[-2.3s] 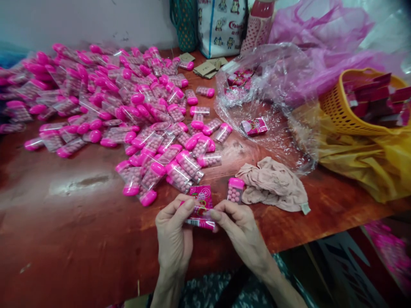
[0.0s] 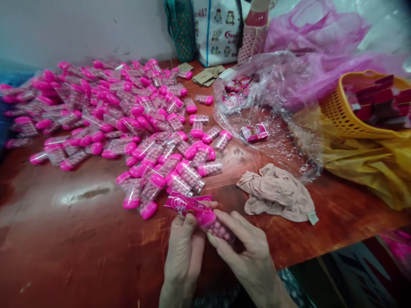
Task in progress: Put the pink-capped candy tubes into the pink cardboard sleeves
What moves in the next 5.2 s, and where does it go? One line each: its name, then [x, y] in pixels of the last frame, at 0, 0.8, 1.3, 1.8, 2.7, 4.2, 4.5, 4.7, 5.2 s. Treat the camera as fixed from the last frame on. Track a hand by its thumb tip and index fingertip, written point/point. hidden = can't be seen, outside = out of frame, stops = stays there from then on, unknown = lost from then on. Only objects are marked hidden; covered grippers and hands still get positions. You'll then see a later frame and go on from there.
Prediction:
pink printed sleeve: [185, 204] [196, 201] [193, 203] [195, 203] [193, 205] hidden hidden hidden hidden
pink printed sleeve: [198, 211] [198, 211] [198, 211] [198, 211] [198, 211] [198, 211] [194, 220] [197, 220] [196, 218]
left hand: [191, 212]/[204, 206] [207, 217]/[210, 206] [207, 214]/[205, 210] [210, 215]/[216, 213] [198, 210]/[206, 210] unknown
right hand: [213, 234]/[211, 212] [206, 237]/[207, 221] [204, 238]/[206, 224] [208, 241]/[203, 234] [205, 243]/[207, 245] [246, 211]/[243, 209] [202, 216]/[212, 220] [210, 209]/[215, 223] [229, 209]/[221, 203]

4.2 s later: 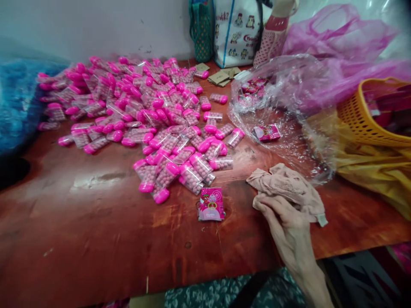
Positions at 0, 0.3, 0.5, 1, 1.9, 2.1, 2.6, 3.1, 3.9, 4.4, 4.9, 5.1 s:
pink printed sleeve: [211, 204] [211, 203] [213, 202] [214, 200] [198, 205] [200, 206] [202, 218] [201, 206] [201, 205] [199, 201] [201, 206] [202, 212]
stack of pink printed sleeves: [211, 207] [211, 207] [211, 207] [216, 205] [213, 201] [214, 198] [204, 193] stops
right hand: [257, 205]/[253, 203] [212, 205]/[221, 211] [220, 200]/[224, 214] [240, 200]/[232, 195] [219, 198]/[227, 186] [222, 201]/[228, 184] [212, 213]/[211, 233] [214, 205]/[211, 222] [205, 212]/[203, 217] [207, 198]/[208, 215] [206, 202]/[204, 195] [208, 201]/[205, 205]

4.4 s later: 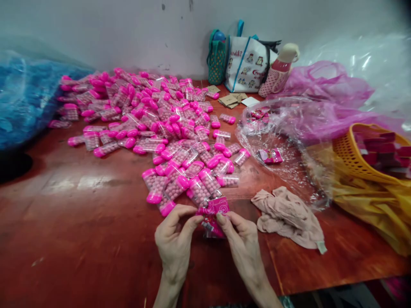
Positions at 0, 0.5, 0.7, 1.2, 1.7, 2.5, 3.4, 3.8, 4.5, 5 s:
pink printed sleeve: [211, 218] [213, 223] [215, 230] [217, 226] [213, 228] [170, 195] [184, 181] [182, 184] [183, 182] [190, 184]
pink-capped candy tube: hidden hidden hidden hidden hidden [207, 201] [207, 202] [204, 207] [204, 207] [205, 210]
left hand: [201, 214]/[199, 216] [203, 217]/[199, 214] [213, 226]/[210, 220] [213, 232]/[207, 219] [205, 222]/[207, 221] [162, 195]/[161, 187] [193, 188]/[194, 188] [186, 196]/[195, 197] [191, 191]/[201, 190] [198, 188]/[210, 189]
right hand: [219, 215]/[218, 233] [216, 219]/[214, 212] [219, 219]/[216, 222] [227, 215]/[223, 230] [226, 211]/[221, 222] [216, 202]/[216, 202] [212, 214]/[214, 203] [208, 217]/[209, 206] [207, 213]/[206, 208] [206, 219]/[196, 218]

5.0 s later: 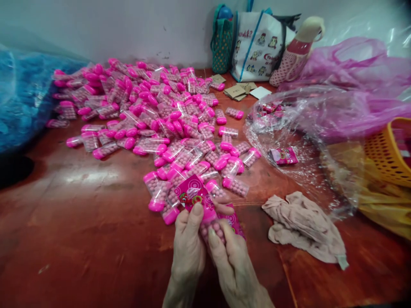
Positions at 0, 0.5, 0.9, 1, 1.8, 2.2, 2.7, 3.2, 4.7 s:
pink printed sleeve: [194, 196] [199, 193] [210, 193] [223, 198] [232, 197] [224, 193] [247, 193] [238, 225] [222, 221]
pink-capped candy tube: [211, 224] [214, 219] [217, 225] [222, 227] [226, 224] [222, 224] [232, 225] hidden hidden
left hand: [204, 201]/[217, 202] [202, 210]/[221, 206] [213, 212]/[223, 218] [221, 217]/[230, 226] [230, 219]/[235, 226] [220, 212]/[227, 218] [239, 225]/[237, 227] [223, 214]/[217, 205] [201, 209]/[199, 201]
right hand: [213, 236]/[202, 232] [213, 230]/[204, 230] [231, 213]/[228, 212] [229, 209]/[225, 212] [241, 206]/[238, 222] [243, 201]/[228, 206] [263, 197]/[256, 213] [250, 212]/[256, 238] [240, 210]/[232, 207]

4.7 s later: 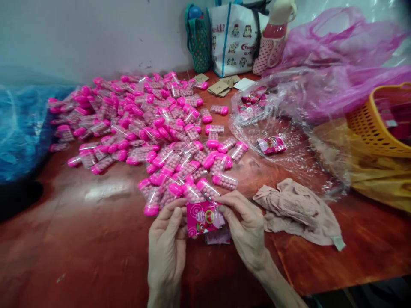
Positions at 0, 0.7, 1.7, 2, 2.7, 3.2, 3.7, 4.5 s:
pink printed sleeve: [205, 218] [193, 231] [198, 226] [194, 238] [167, 231] [170, 241] [177, 242] [186, 236]
pink-capped candy tube: hidden [213, 206] [213, 206] [213, 206] [212, 218] [212, 219] [208, 231] [216, 233]
left hand: [183, 209]/[183, 202] [187, 221]/[183, 216] [187, 220]/[191, 223] [192, 231]/[190, 217] [167, 229]/[160, 220] [169, 238]/[161, 228] [177, 237]/[172, 225] [184, 227]/[182, 217]
right hand: [222, 205]/[213, 203] [210, 221]/[202, 223] [212, 215]/[198, 216] [204, 223]/[194, 225] [215, 206]/[222, 200] [209, 220]/[215, 202] [201, 236]/[198, 220] [209, 245]/[199, 225]

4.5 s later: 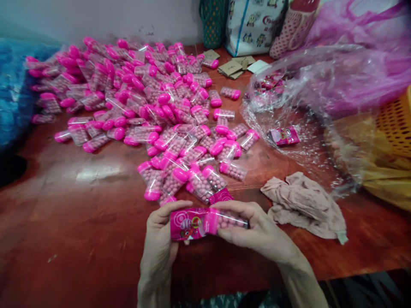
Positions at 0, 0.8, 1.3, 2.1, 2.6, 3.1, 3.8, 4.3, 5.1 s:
pink printed sleeve: [193, 223] [194, 187] [209, 186] [217, 176] [215, 178] [209, 177] [205, 176] [210, 174] [204, 176]
pink-capped candy tube: [227, 222] [232, 214] [244, 211] [231, 204] [230, 203] [226, 208] [222, 202] [224, 196] [215, 197]
left hand: [191, 214]/[188, 204] [216, 194]/[212, 193] [238, 198]/[235, 197] [229, 195]/[228, 192] [222, 196]/[227, 190] [222, 190]/[231, 187] [219, 188]/[228, 191] [215, 185]/[222, 183] [214, 181]/[223, 186]
right hand: [219, 234]/[208, 212] [221, 220]/[217, 207] [233, 217]/[226, 203] [226, 211]/[226, 195] [223, 213]/[220, 200] [219, 218]/[218, 230] [220, 211]/[215, 221] [223, 205]/[218, 214] [208, 211]/[209, 217]

